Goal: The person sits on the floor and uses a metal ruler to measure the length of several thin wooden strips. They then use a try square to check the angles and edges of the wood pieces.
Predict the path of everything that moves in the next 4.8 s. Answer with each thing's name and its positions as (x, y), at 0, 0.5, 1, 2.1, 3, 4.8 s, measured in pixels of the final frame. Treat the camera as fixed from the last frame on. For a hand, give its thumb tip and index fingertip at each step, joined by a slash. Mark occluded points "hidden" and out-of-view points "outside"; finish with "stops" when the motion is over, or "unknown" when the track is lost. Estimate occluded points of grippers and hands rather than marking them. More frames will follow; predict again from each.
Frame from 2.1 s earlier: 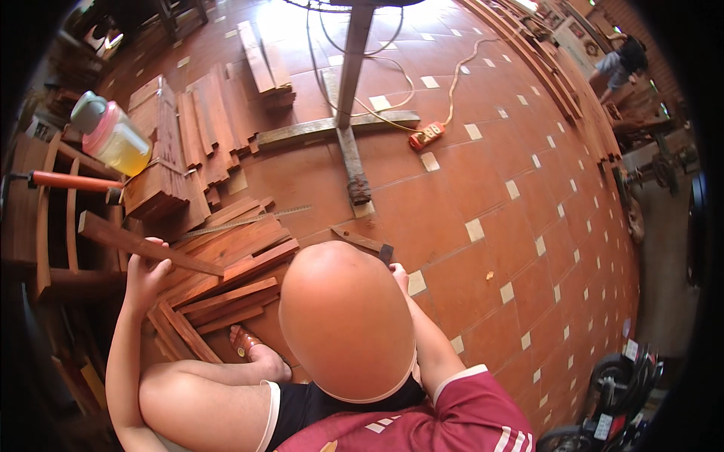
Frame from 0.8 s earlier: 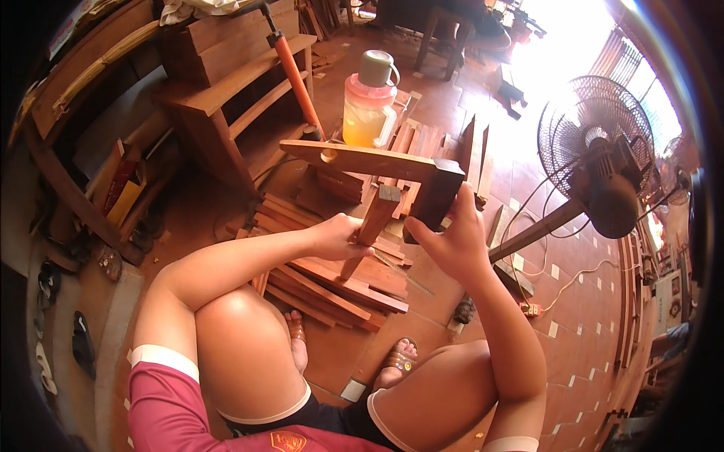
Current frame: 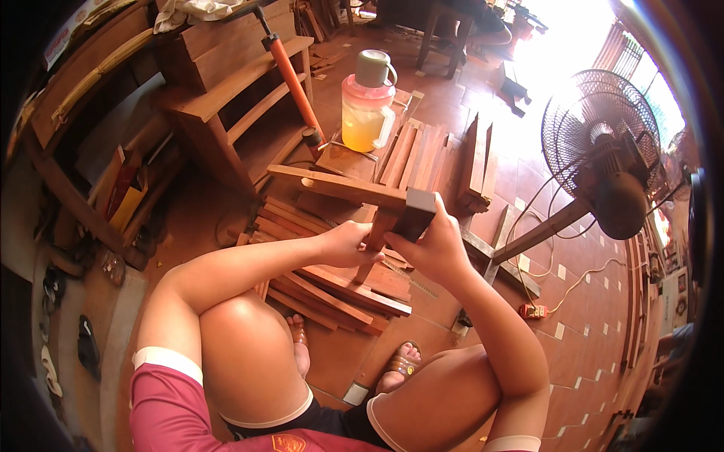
reddish-brown wooden strip: (374, 241) (378, 237) (379, 248) (392, 238) (390, 234) (400, 249)
try square with dark handle: (371, 195) (381, 189) (417, 165) (455, 146) (456, 146) (466, 151)
left hand: (378, 257)/(377, 250) (386, 252)/(390, 238) (391, 265)/(407, 220) (400, 246)/(401, 245) (405, 239)/(400, 236) (411, 253)/(402, 265)
right hand: (389, 236)/(418, 207) (401, 233)/(408, 205) (417, 220)/(420, 196) (449, 200)/(451, 185) (443, 191)/(451, 182) (459, 191)/(454, 174)

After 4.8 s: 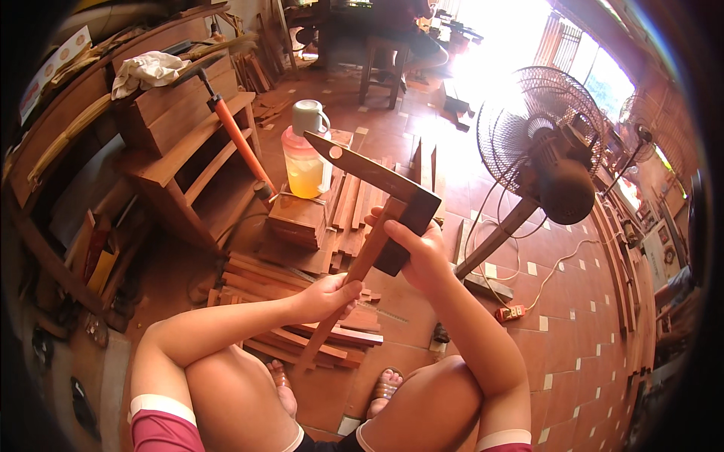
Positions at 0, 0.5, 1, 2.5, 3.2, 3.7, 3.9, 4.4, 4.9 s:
reddish-brown wooden strip: (351, 284) (355, 286) (363, 287) (346, 269) (341, 265) (344, 270) (342, 277) (351, 287) (351, 290)
try square with dark handle: (391, 184) (399, 186) (410, 187) (406, 185) (406, 186) (406, 187) (406, 187) (403, 191) (409, 193)
left hand: (360, 285)/(357, 298) (363, 291)/(360, 301) (366, 294)/(364, 305) (353, 278)/(348, 281) (350, 269)/(339, 272) (351, 271)/(345, 282) (351, 274)/(348, 288) (362, 287)/(353, 299) (363, 289)/(353, 303)
right hand: (389, 223)/(385, 207) (405, 234)/(389, 199) (409, 235)/(393, 201) (414, 220)/(392, 210) (413, 216)/(391, 210) (411, 217)/(391, 204) (416, 217)/(391, 200) (416, 224)/(387, 205) (409, 242)/(388, 208)

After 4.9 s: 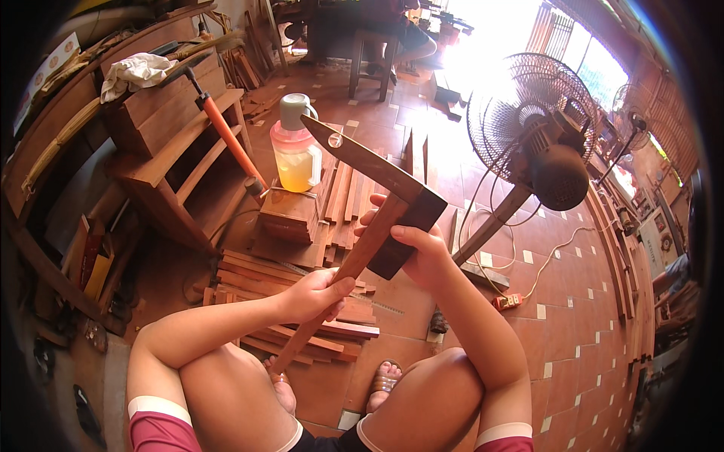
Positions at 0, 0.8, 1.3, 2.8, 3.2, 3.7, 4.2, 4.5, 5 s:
reddish-brown wooden strip: (340, 281) (358, 281) (351, 273) (324, 271) (321, 271) (323, 258) (320, 247) (318, 245) (305, 251)
try square with dark handle: (395, 181) (403, 174) (434, 167) (402, 236) (400, 235) (404, 205) (415, 197) (421, 190) (396, 215)
left hand: (353, 280)/(344, 295) (354, 303)/(363, 296) (337, 317)/(325, 316) (282, 297)/(276, 296) (282, 298)/(275, 297) (287, 288)/(280, 286) (288, 280)/(281, 277) (286, 271)/(278, 267) (279, 264)/(268, 257)
right hand: (396, 230)/(375, 197) (424, 236)/(391, 199) (442, 228)/(409, 188) (435, 256)/(408, 232) (430, 237)/(407, 231) (438, 206)/(418, 212) (447, 203)/(426, 211) (452, 201)/(431, 208) (432, 211)/(417, 222)

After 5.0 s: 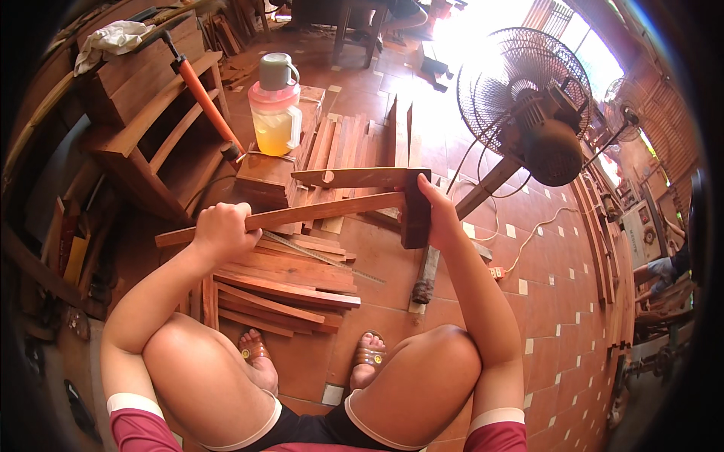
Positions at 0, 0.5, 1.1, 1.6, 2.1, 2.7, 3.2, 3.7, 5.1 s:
reddish-brown wooden strip: (283, 216) (278, 212) (278, 215) (286, 185) (303, 214) (304, 226) (312, 220) (308, 226) (307, 226)
try square with dark handle: (381, 179) (377, 185) (374, 188) (402, 151) (420, 142) (398, 143) (398, 148) (396, 155) (397, 159)
left hand: (255, 230)/(244, 224) (250, 222)/(239, 216) (251, 224)/(242, 220) (262, 226)/(250, 226) (275, 254)/(262, 252) (286, 267)/(269, 266) (277, 267)/(263, 267) (273, 269)/(259, 269) (271, 268)/(257, 268)
right hand: (420, 175)/(403, 187) (414, 180)/(403, 186) (413, 183)/(400, 182) (434, 171)/(424, 170) (441, 166)/(431, 160) (416, 175)/(415, 164) (410, 183)/(411, 170) (398, 189)/(398, 176) (398, 187)/(395, 180)

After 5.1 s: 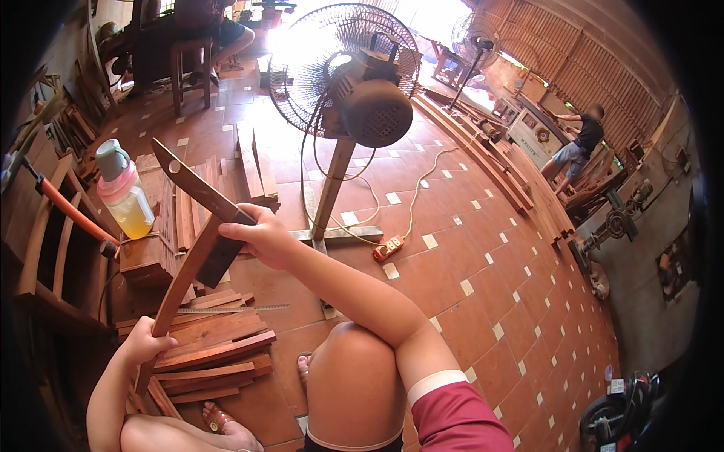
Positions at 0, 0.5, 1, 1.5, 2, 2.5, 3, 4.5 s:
try square with dark handle: (214, 201) (215, 203) (216, 195) (225, 187) stops
left hand: (174, 343)/(164, 349) (174, 343)/(163, 349) (174, 344)/(164, 351) (187, 347)/(186, 342) (184, 334)/(178, 330) stops
right hand: (223, 227)/(223, 220) (223, 229)/(221, 217) (226, 220)/(225, 213) (236, 213)/(237, 204) (232, 220)/(235, 213) (233, 216)/(235, 209) stops

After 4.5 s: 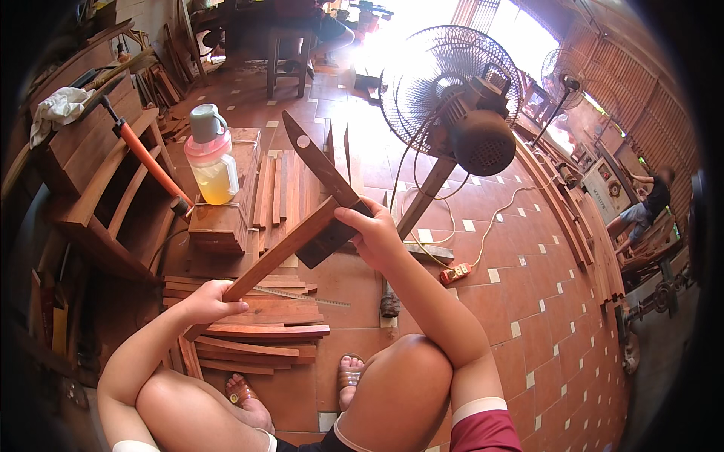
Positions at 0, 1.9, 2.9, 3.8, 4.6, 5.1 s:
right hand: (340, 210)/(341, 202) (344, 209)/(345, 200) (345, 210)/(344, 199) (343, 210)/(342, 199) (343, 208)/(338, 201) (334, 222)/(331, 214)

